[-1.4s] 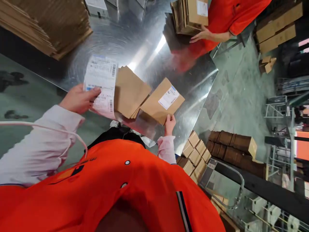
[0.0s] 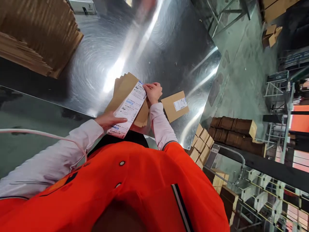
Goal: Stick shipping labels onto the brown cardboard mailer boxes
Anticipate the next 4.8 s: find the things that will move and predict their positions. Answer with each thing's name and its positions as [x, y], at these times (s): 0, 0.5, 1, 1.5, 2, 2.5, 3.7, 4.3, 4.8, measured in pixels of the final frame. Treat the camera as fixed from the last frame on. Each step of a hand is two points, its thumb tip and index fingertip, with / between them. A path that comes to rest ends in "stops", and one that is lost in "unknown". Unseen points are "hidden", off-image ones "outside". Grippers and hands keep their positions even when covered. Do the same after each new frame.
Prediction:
strip of white shipping labels: [128, 110] [109, 97] [122, 109] [134, 120] [132, 121] [133, 112] [132, 100] [135, 123] [130, 130]
flat brown cardboard mailer: [126, 96] [139, 97] [156, 101] [181, 110] [181, 110] [181, 110] hidden hidden hidden
flat brown cardboard mailer: hidden hidden hidden [136, 101] [136, 101] [136, 101] [182, 108] stops
stack of flat brown mailers: [123, 99] [123, 99] [123, 99] [123, 99] [123, 99] [123, 99] [123, 99] [123, 99] [125, 104]
left hand: [129, 124]/[128, 118] [111, 109]/[110, 109] unknown
right hand: [145, 85]/[147, 85] [124, 105]/[125, 94] [165, 114]/[171, 110] [124, 125]/[125, 119] [136, 111]/[135, 111] [145, 86]/[148, 86] [174, 112]/[175, 110] [137, 119]/[136, 117] [136, 99]/[138, 97]

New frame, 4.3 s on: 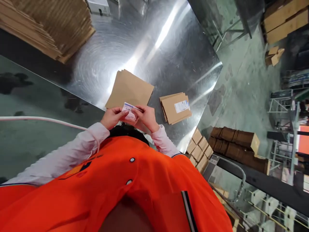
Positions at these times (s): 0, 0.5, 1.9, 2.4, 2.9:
strip of white shipping labels: [129, 113] [124, 121] [120, 114] [122, 118] [123, 122]
stack of flat brown mailers: [129, 92] [124, 97] [126, 98] [140, 90] [134, 92]
left hand: [131, 112]/[126, 113] [125, 119]/[121, 120] [122, 112]/[119, 112] unknown
right hand: [131, 110]/[131, 109] [135, 93]/[137, 92] [137, 93]/[142, 89] [137, 101]/[134, 101] [124, 114]/[126, 113]

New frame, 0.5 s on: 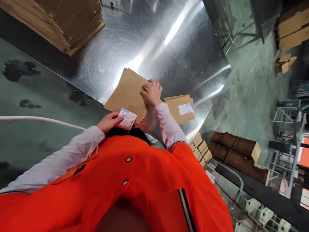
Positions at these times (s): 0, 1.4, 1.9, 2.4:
strip of white shipping labels: [127, 119] [123, 112] [125, 116] [126, 121]
stack of flat brown mailers: [128, 95] [131, 97] [146, 89] [139, 91]
left hand: [128, 118]/[123, 118] [126, 111]/[122, 109] unknown
right hand: [140, 92]/[142, 90] [142, 92]/[147, 88] [142, 100]/[139, 100] [128, 113]/[130, 112]

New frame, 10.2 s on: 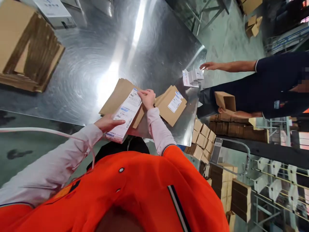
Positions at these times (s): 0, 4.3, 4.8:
strip of white shipping labels: [125, 116] [112, 126] [127, 126]
right hand: [138, 92]/[140, 92] [123, 119]/[122, 118] [126, 120]/[127, 120]

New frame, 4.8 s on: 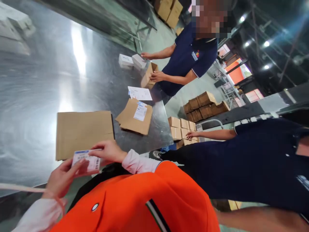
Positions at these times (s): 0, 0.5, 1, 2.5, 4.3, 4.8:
strip of white shipping labels: [87, 162] [91, 168] [92, 143] [60, 141] [74, 146] [66, 154]
flat brown cardboard mailer: [85, 133] [85, 133] [85, 133] [136, 115] [142, 115] [142, 115]
flat brown cardboard mailer: hidden hidden hidden [92, 130] [87, 128] [117, 119]
left hand: [86, 159]/[83, 162] [92, 161]/[88, 165] [96, 151]/[93, 151] [69, 145]/[66, 144] [64, 151]/[63, 154] unknown
right hand: [84, 156]/[87, 155] [90, 155]/[91, 154] [91, 116]/[94, 115] [143, 122]/[148, 119] [93, 144]/[90, 138] [135, 126]/[134, 122]

